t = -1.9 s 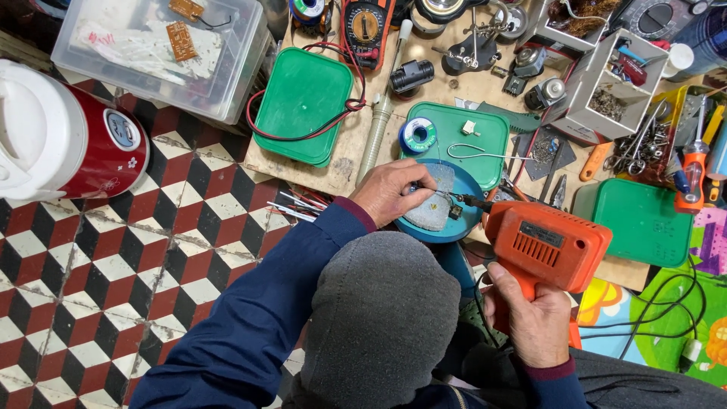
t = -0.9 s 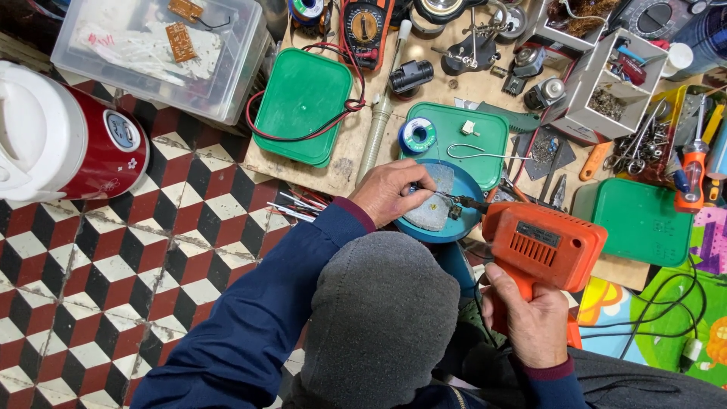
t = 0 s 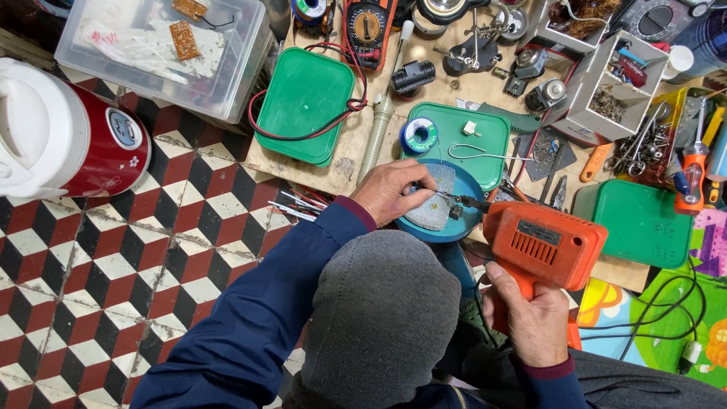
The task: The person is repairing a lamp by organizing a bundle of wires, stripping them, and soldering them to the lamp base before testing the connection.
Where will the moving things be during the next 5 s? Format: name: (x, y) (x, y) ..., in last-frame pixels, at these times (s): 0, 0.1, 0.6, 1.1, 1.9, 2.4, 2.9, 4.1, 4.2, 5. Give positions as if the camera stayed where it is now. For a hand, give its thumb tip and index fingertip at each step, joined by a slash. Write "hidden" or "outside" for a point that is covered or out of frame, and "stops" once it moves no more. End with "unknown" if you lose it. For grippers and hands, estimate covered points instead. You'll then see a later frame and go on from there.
orange soldering gun: (543, 247) (543, 246) (556, 246) (551, 243) (546, 243) (545, 243) (546, 243) (565, 243) (568, 244) (596, 247)
right hand: (497, 270)/(498, 269) (498, 269)/(498, 268) (509, 269)/(508, 265) (505, 267)/(504, 268) (501, 267)/(501, 265) (500, 268)/(498, 269) (500, 267)/(500, 267) (515, 266)/(510, 267) (518, 264)/(506, 263) (545, 268)/(537, 267)

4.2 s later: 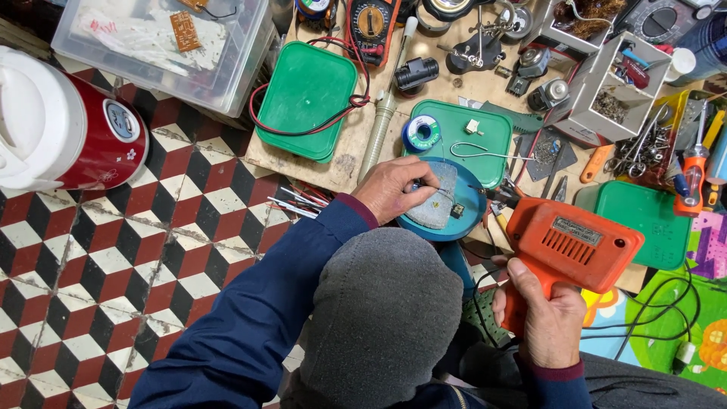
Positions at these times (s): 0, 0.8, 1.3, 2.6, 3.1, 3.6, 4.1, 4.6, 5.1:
orange soldering gun: (571, 245) (598, 248) (627, 256) (645, 231) stops
right hand: (520, 265)/(508, 263) (547, 268)/(538, 267) (578, 270)/(566, 263) (633, 242)/(651, 258) unknown

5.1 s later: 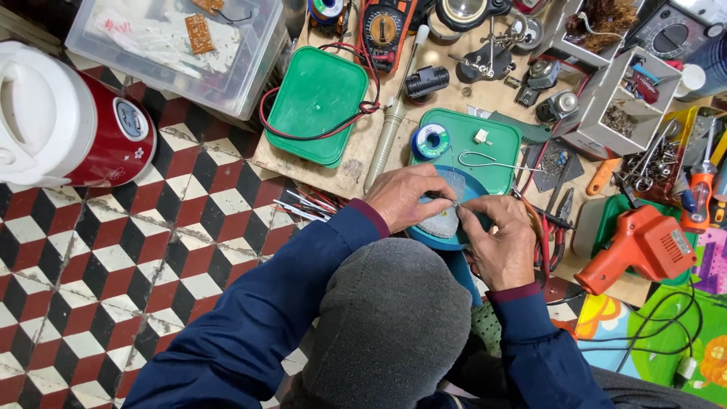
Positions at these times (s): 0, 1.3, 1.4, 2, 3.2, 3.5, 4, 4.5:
thin wire with black sleeve: (448, 202) (445, 198) (444, 198) (453, 199) (462, 199) stops
left hand: (446, 203)/(444, 201) (428, 203)/(447, 164) (423, 200)/(440, 159) (441, 197)/(439, 193) (455, 201)/(470, 189) (449, 197)/(469, 181) (445, 199)/(464, 182) (448, 200)/(452, 195)
right hand: (463, 213)/(463, 208) (469, 211)/(471, 212) (470, 212)/(473, 212) (472, 211)/(472, 210) (487, 206)/(479, 205) (477, 209)/(478, 202) stops

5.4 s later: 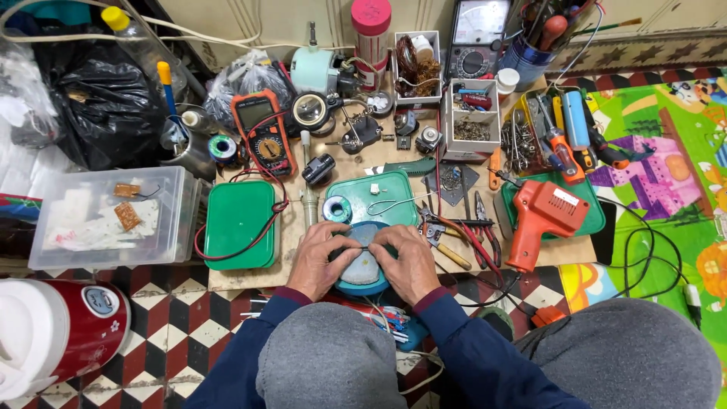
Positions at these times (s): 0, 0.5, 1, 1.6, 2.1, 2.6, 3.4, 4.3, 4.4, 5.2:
green lighter: hidden hidden hidden hidden hidden hidden (678, 253) (433, 221) (435, 226) (423, 214)
thin wire with black sleeve: (363, 248) (367, 247) (370, 242) (362, 232) (352, 238) (364, 237) (402, 258) (385, 250) stops
left hand: (357, 251)/(358, 247) (356, 252)/(358, 248) (356, 249)/(356, 245) (349, 239)/(351, 237) (336, 245)/(339, 244) (349, 249)/(350, 246) (389, 261)/(387, 255) (382, 255)/(380, 251) stops
right hand: (371, 245)/(373, 247) (393, 250)/(398, 236) (407, 243)/(400, 226) (543, 205)/(534, 201) (620, 103)/(615, 103) (587, 83)/(591, 84) (705, 228)/(710, 191) (419, 199)/(421, 227) (424, 215)/(421, 222) (409, 219)/(430, 233)

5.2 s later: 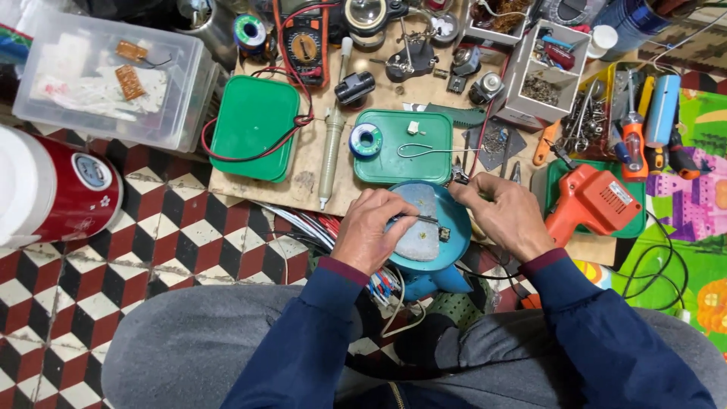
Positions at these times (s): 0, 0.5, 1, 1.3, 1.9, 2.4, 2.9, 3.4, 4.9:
blue lamp with round base: (426, 226) (424, 228) (453, 235) (455, 239) (455, 245) (456, 244) (458, 239) stops
green lighter: (471, 189) (471, 198) (521, 254) (516, 246) (506, 231) (505, 237) (493, 242) (493, 246) (490, 260)
thin wire with black sleeve: (426, 218) (421, 224) (457, 243) (465, 251) (468, 260) stops
left hand: (413, 220)/(416, 216) (408, 223)/(410, 219) (449, 230)/(447, 229) (454, 236)/(458, 235) (453, 249)/(472, 214) (420, 234)/(413, 223) (430, 216)/(422, 203) stops
right hand: (453, 190)/(471, 211) (451, 206)/(471, 230) (495, 241)/(500, 271) (514, 238)/(511, 241) (518, 215)/(502, 225) (501, 211)/(500, 247) (492, 224)/(500, 241) (494, 228)/(503, 241) (494, 248)/(499, 263)

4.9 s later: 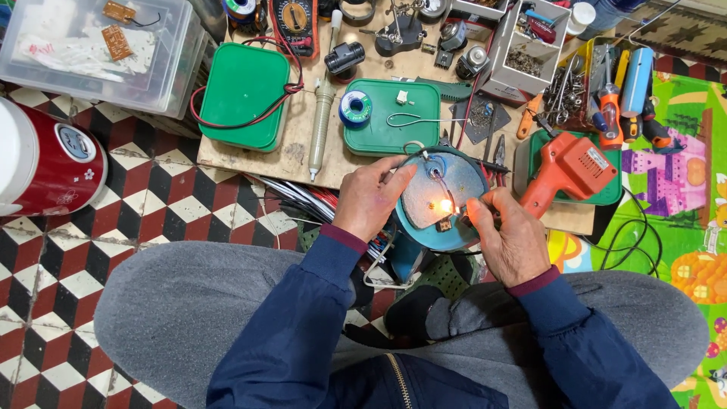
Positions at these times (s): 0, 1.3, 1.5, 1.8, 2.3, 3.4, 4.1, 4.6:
green lighter: (469, 212) (523, 216) (537, 215) (537, 215) (534, 214) (471, 193) (459, 202) (459, 201)
right hand: (473, 200)/(478, 217) (497, 206)/(510, 191) (514, 199)/(527, 177) (516, 201)/(528, 182) (513, 204)/(524, 185) (469, 182)/(479, 197) (459, 189)/(475, 204) (461, 183)/(473, 199)

